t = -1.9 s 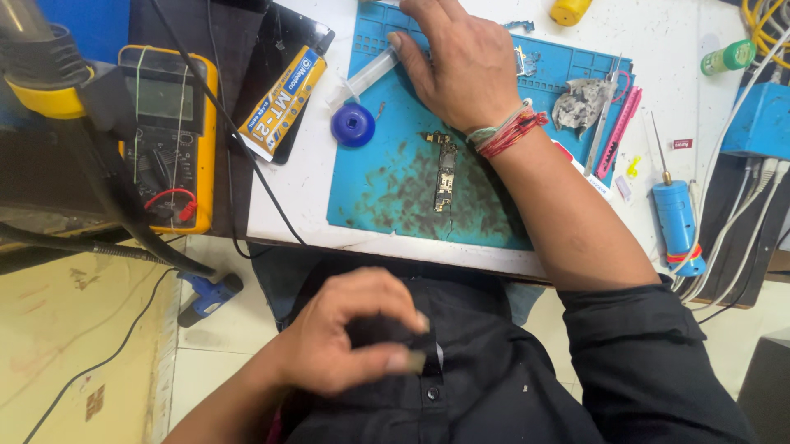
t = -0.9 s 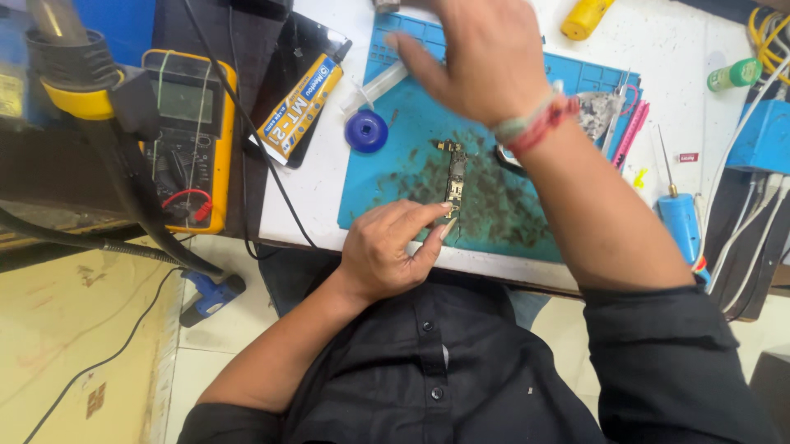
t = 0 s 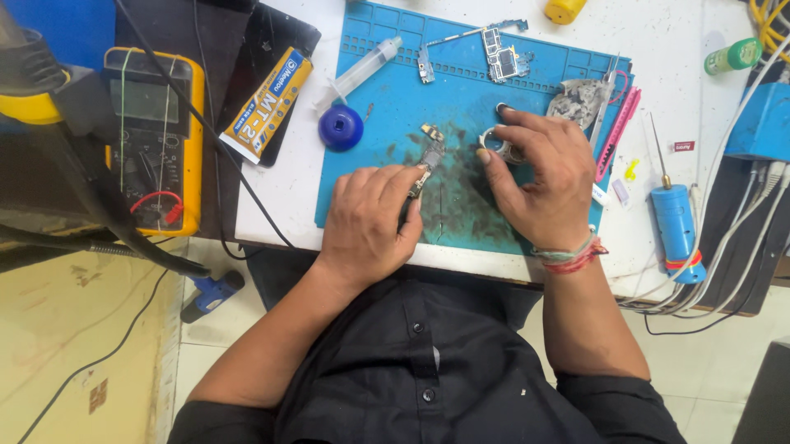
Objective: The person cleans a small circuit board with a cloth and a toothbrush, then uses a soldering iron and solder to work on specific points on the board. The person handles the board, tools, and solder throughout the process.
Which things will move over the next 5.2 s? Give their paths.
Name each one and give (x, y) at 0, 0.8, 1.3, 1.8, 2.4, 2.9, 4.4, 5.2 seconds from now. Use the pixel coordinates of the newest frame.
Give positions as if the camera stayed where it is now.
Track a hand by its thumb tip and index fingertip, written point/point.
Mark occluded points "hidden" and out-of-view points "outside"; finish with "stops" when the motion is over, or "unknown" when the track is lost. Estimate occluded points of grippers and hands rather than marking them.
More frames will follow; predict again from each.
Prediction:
red and white toothbrush: (562, 163) (562, 163) (552, 160) (560, 143) (549, 176) (514, 186) (511, 186) (533, 196)
white folding magnifier loupe: (504, 144) (520, 144) (532, 143) (547, 142) stops
right hand: (488, 154)/(502, 133) (500, 142)/(516, 114) (498, 136)/(500, 114) (538, 137)/(556, 129) (498, 159)/(486, 123) (452, 181)/(447, 168) (447, 177)/(439, 165) (474, 175)/(473, 162)

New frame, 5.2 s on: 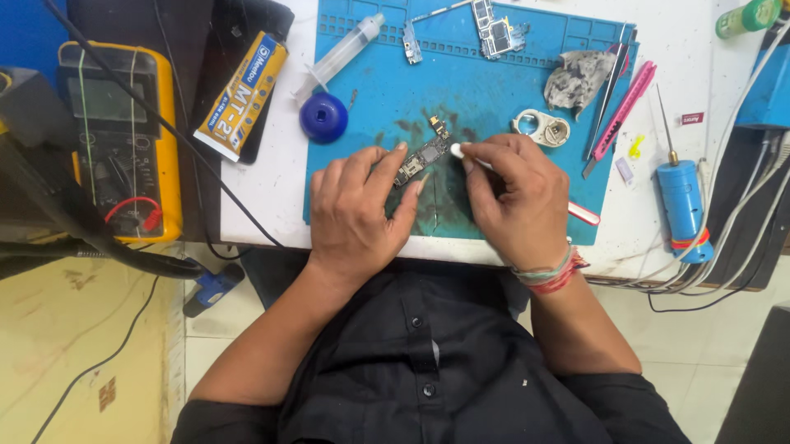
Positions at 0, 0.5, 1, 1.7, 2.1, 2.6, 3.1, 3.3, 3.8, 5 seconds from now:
red and white toothbrush: (528, 186) (509, 193) (503, 201) (508, 188) (503, 184) (499, 186) (518, 179) (520, 172) (504, 181) (550, 158)
right hand: (467, 163)/(465, 149) (445, 180)/(438, 163) (450, 179)/(443, 163) (449, 174)/(440, 158) (444, 173)/(434, 157) (445, 171)/(438, 160) (447, 170)/(438, 158) (446, 169)/(437, 157) (446, 165)/(436, 156) (471, 147)/(467, 139)

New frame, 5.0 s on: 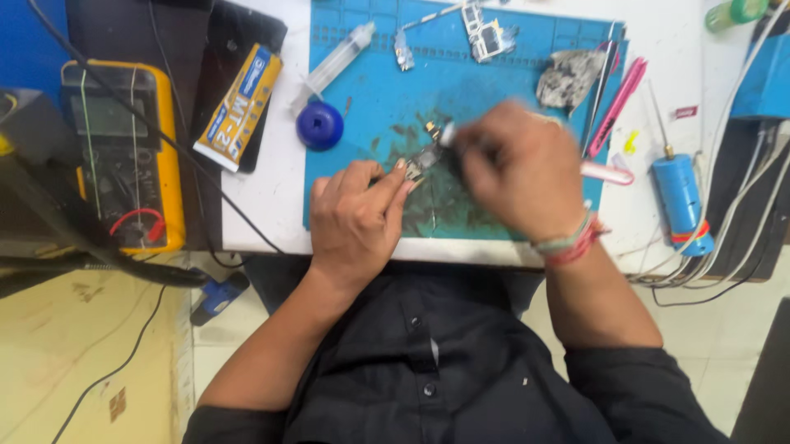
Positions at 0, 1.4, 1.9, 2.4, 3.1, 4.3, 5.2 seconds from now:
small circuit board: (416, 166) (411, 166) (408, 171) (408, 171) (411, 169) (416, 153) (432, 170)
red and white toothbrush: (541, 157) (568, 102) stops
left hand: (407, 192)/(402, 169) (400, 189)/(396, 158) (379, 201)/(368, 167) outside/(69, 2) (402, 192)/(393, 155) (395, 165)/(396, 160) (416, 174)/(422, 168)
right hand: (462, 149)/(458, 142) (460, 177)/(474, 176) (435, 194)/(458, 204) (435, 192)/(456, 203) (432, 191)/(454, 199) (433, 192)/(450, 193) (430, 213)/(439, 180)

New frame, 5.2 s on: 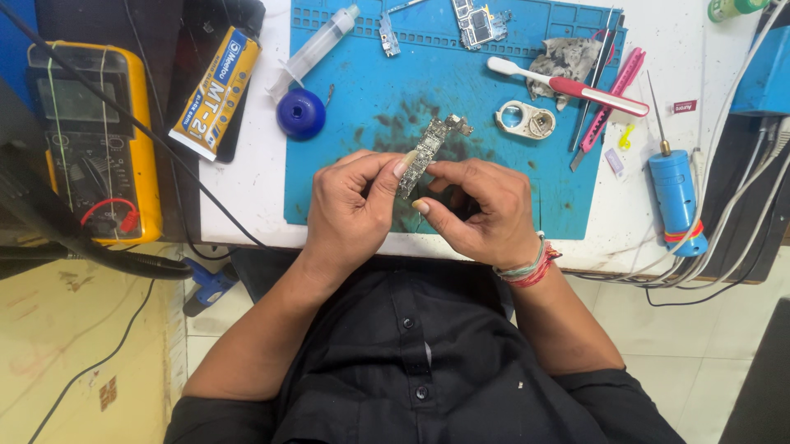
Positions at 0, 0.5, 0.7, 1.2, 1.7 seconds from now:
small circuit board: (422, 155) (416, 149) (416, 164) (402, 150) (403, 149)
left hand: (404, 160)/(412, 153) (413, 168)/(415, 159) (415, 180)/(416, 168) (402, 156)/(405, 171) (403, 158)/(404, 173)
right hand: (421, 202)/(430, 167) (420, 197)/(431, 157) (435, 186)/(433, 158) (426, 191)/(440, 172) (432, 193)/(447, 195)

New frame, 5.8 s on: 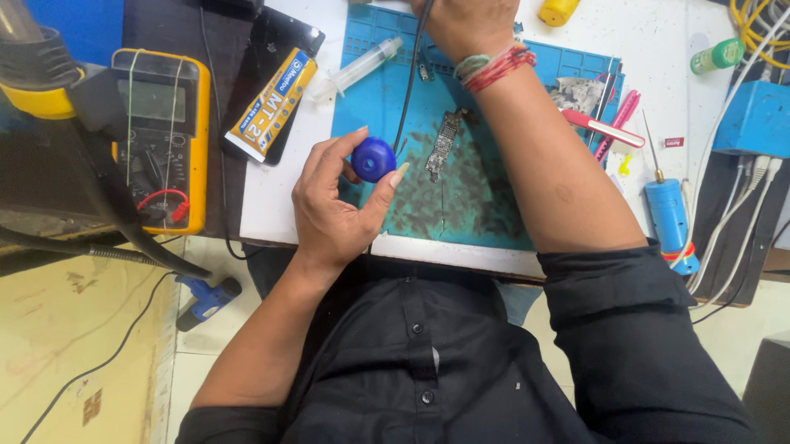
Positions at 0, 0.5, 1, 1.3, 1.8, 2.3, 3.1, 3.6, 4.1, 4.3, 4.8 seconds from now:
blue solder spool: (373, 159) (371, 161) (368, 161) (408, 178) (414, 185) stops
black soldering iron: hidden hidden (588, 67) (554, 196) (496, 245) (487, 245) stops
left hand: (397, 175)/(365, 131) (396, 175)/(363, 132) (394, 174)/(361, 133) (423, 193)/(411, 148) (423, 195)/(416, 155) stops

